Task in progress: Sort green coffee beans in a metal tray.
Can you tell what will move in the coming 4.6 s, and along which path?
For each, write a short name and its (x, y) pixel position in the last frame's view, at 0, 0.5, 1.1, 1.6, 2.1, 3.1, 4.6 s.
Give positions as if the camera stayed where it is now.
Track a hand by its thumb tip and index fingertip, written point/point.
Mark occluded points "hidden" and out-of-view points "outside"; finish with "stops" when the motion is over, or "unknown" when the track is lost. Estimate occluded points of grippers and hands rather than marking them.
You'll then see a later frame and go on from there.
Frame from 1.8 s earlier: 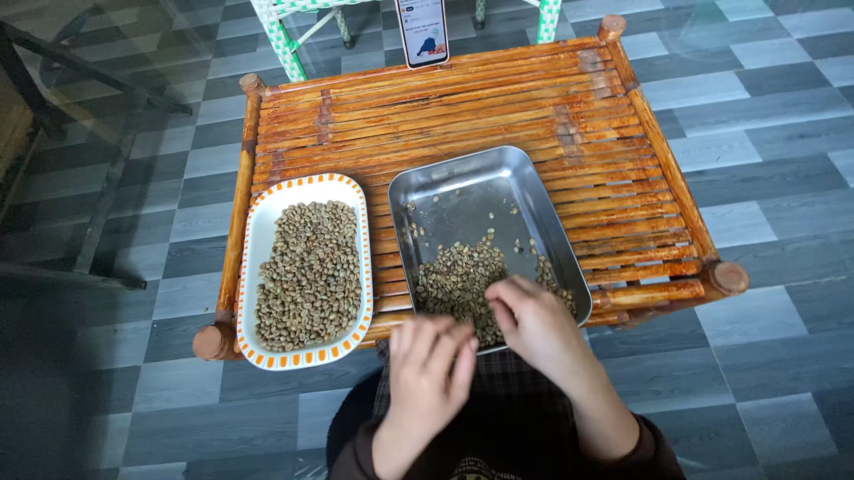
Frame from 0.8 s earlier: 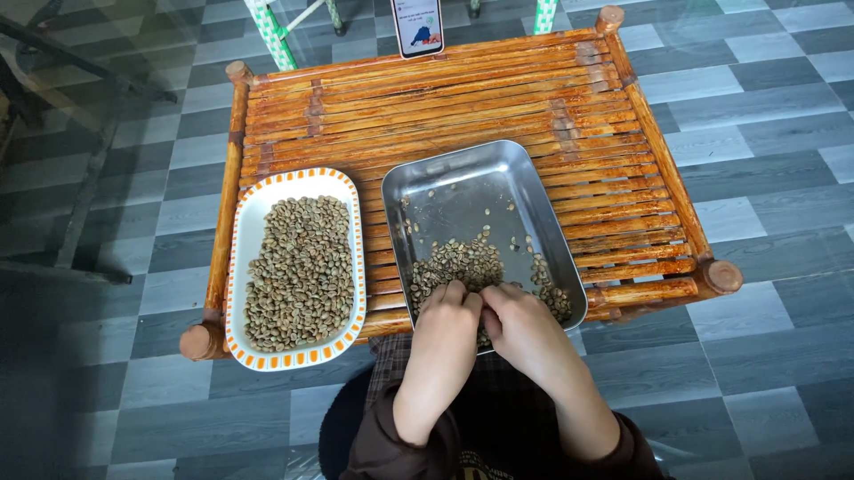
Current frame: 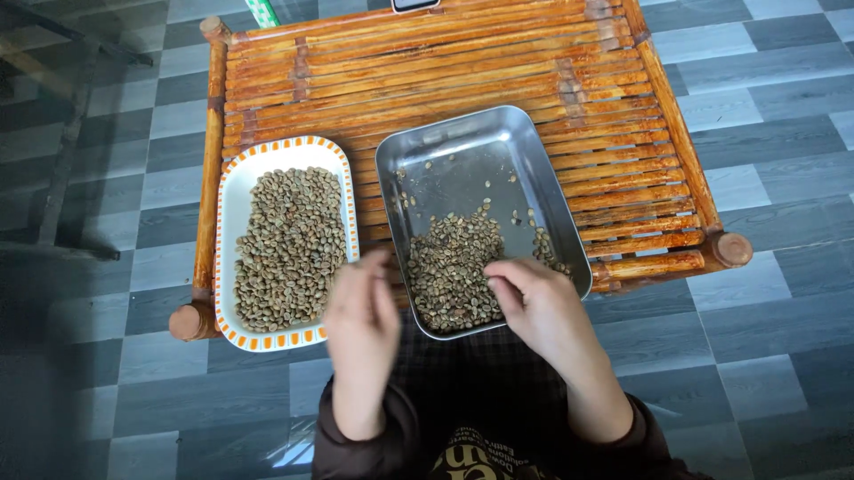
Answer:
left hand: (374, 280)/(383, 253) (418, 286)/(416, 275) (490, 325)/(485, 301) (486, 301)/(485, 298) (452, 296)/(460, 299) (457, 308)/(449, 294) (361, 274)/(357, 269)
right hand: (494, 287)/(487, 272) (486, 299)/(480, 297) (493, 288)/(490, 285) (486, 301)/(475, 298) (496, 299)/(483, 297) (475, 300)/(470, 298) (466, 297)/(440, 278)

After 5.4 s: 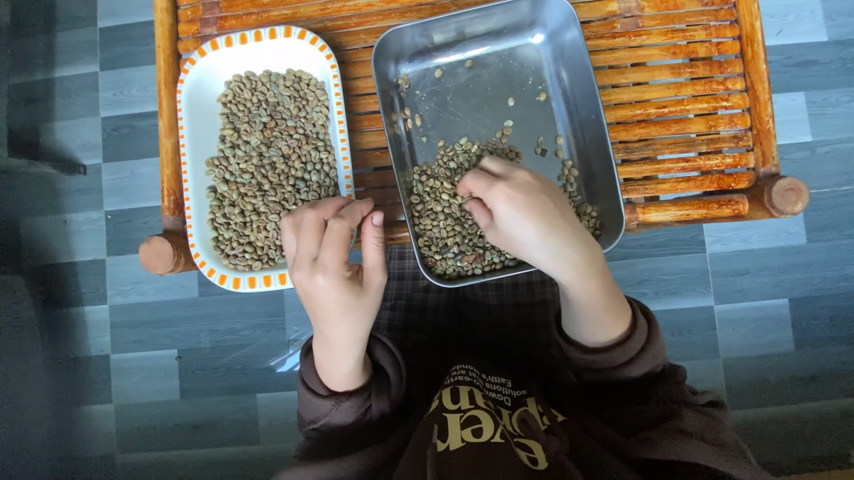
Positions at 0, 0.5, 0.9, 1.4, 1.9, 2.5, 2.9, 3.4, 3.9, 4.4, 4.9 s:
pile of green coffee beans: (454, 211) (487, 206) (486, 204) (465, 206) (469, 206) (476, 190) (489, 206) (473, 203) (463, 203) (456, 206) (454, 208)
left hand: (375, 210)/(374, 207) (461, 208)/(459, 193) (448, 203)/(458, 196) (384, 217)/(405, 192) (298, 208)/(278, 176) (492, 232)/(495, 225) (459, 208)/(471, 202) (457, 209)/(463, 199) (443, 216)/(444, 207) (437, 217)/(433, 211) (429, 213)/(425, 209)
right hand: (477, 202)/(468, 199) (552, 193)/(536, 187) (546, 220)/(531, 212) (514, 234)/(506, 217) (540, 200)/(527, 193) (540, 205)/(534, 200) (590, 185)/(577, 152) (504, 242)/(496, 230) (492, 222)/(475, 211) (483, 217)/(467, 216) (473, 223)/(455, 208)

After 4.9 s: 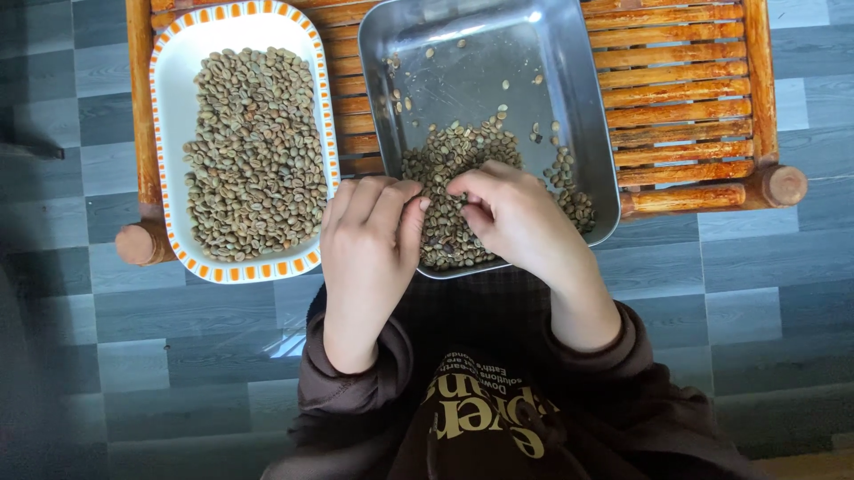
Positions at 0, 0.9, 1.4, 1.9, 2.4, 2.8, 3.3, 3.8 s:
pile of green coffee beans: (450, 192) (474, 197) (474, 197) (467, 207) (468, 205) (475, 193) (480, 197) (473, 202)
left hand: (424, 196)/(420, 192) (431, 196)/(428, 153) (267, 189)/(298, 153) (264, 187)/(282, 161) (410, 197)/(419, 191) (475, 224)/(478, 214) (455, 216)/(474, 208) (457, 215)/(472, 212)
right hand: (469, 208)/(451, 192) (530, 151)/(497, 143) (565, 112)/(525, 72) (494, 162)/(447, 157) (538, 185)/(511, 179) (507, 234)/(500, 212) (520, 222)/(511, 219) (542, 201)/(524, 199)

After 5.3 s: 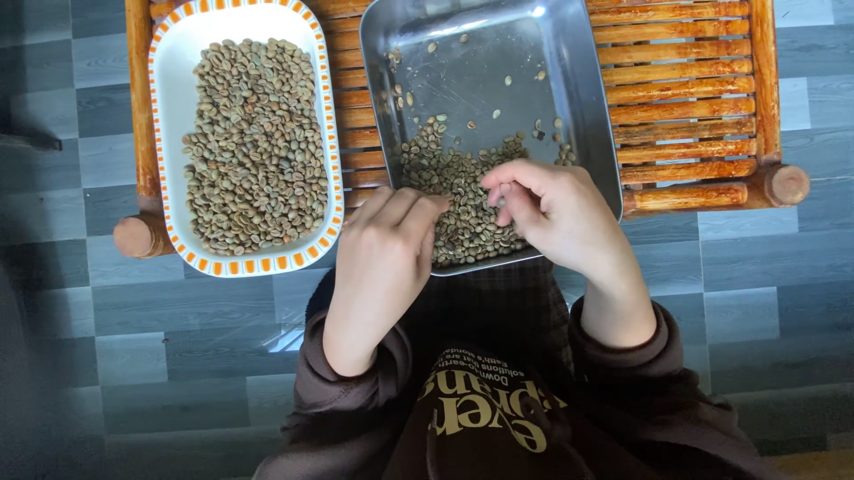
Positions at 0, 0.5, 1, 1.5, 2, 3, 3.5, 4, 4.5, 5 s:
pile of green coffee beans: (467, 203) (467, 203) (477, 184) (480, 188) (480, 185) (463, 200) (464, 202) (458, 197) (477, 202) (477, 202)
left hand: (428, 212)/(447, 210) (439, 210)/(454, 202) (474, 233)/(479, 220) (477, 217)/(474, 221) (482, 220)/(484, 218) (420, 193)/(438, 198) (413, 196)/(435, 188) (420, 195)/(444, 188) (444, 208)/(462, 173) (432, 190)/(481, 172)
right hand: (506, 186)/(487, 199) (530, 184)/(501, 179) (497, 243)/(500, 226) (506, 222)/(503, 215) (501, 237)/(502, 222) (481, 225)/(471, 216) (496, 214)/(488, 207) (469, 224)/(464, 218) (526, 177)/(508, 161) (572, 184)/(481, 175)

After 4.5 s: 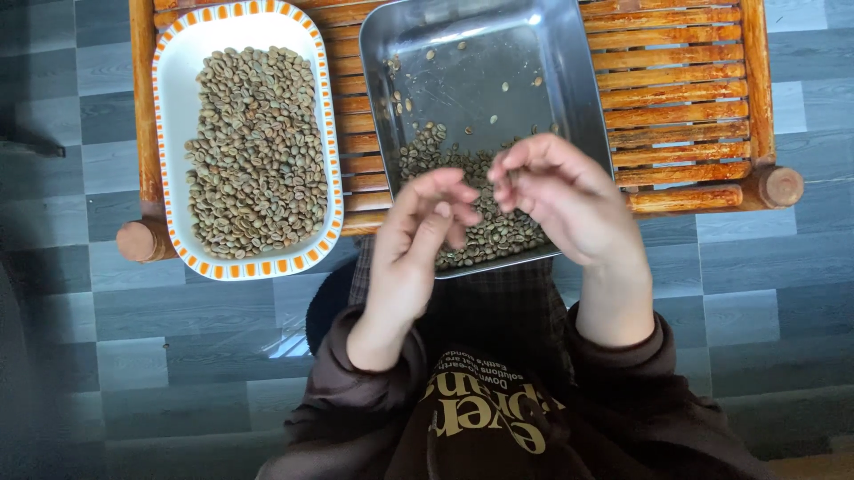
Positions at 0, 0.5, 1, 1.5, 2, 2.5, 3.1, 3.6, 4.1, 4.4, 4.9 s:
pile of green coffee beans: (480, 203) (480, 203) (457, 197) (451, 196) (471, 191) (482, 191) (475, 200) (475, 200) (460, 202) (450, 197) (450, 192)
left hand: (442, 206)/(460, 173) (430, 189)/(479, 172) (209, 224)/(247, 154) (273, 213)/(324, 174) (462, 218)/(464, 207) (462, 204)/(462, 211) (468, 236)/(486, 214) (394, 195)/(435, 173) (267, 190)/(281, 159) (274, 187)/(286, 159) (320, 190)/(324, 169)
right hand: (523, 177)/(505, 161) (566, 180)/(477, 173) (473, 223)/(459, 207) (470, 215)/(463, 212) (497, 209)/(488, 203) (519, 199)/(505, 199) (504, 211)/(494, 209) (534, 188)/(498, 178) (509, 196)/(485, 173) (515, 199)/(466, 178) (477, 228)/(472, 212)

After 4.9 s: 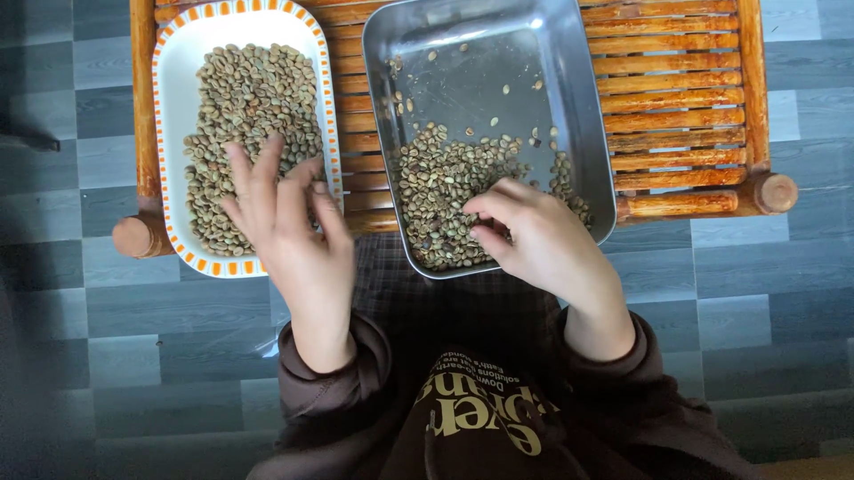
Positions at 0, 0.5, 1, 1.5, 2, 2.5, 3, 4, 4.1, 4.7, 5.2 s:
pile of green coffee beans: (454, 197) (471, 199) (471, 199) (471, 199) (471, 199) (471, 199) (471, 199) (448, 195) (464, 179) (460, 199) (469, 182)
left hand: (319, 191)/(323, 169) (428, 228)/(437, 217) (463, 233)/(462, 216) (459, 229)/(454, 212) (459, 228)/(454, 212) (459, 228)/(454, 212) (451, 232)/(446, 216) (131, 318)/(139, 310) (162, 294)/(168, 287) (383, 211)/(390, 203) (427, 215)/(429, 207)
right hand: (477, 232)/(472, 215) (492, 211)/(489, 208) (475, 328)/(460, 307) (446, 312)/(443, 307) (439, 314)/(441, 319) (439, 314)/(438, 299) (448, 330)/(452, 330) (444, 195)/(427, 167) (419, 240)/(399, 214) (498, 204)/(481, 194) (454, 216)/(441, 201)

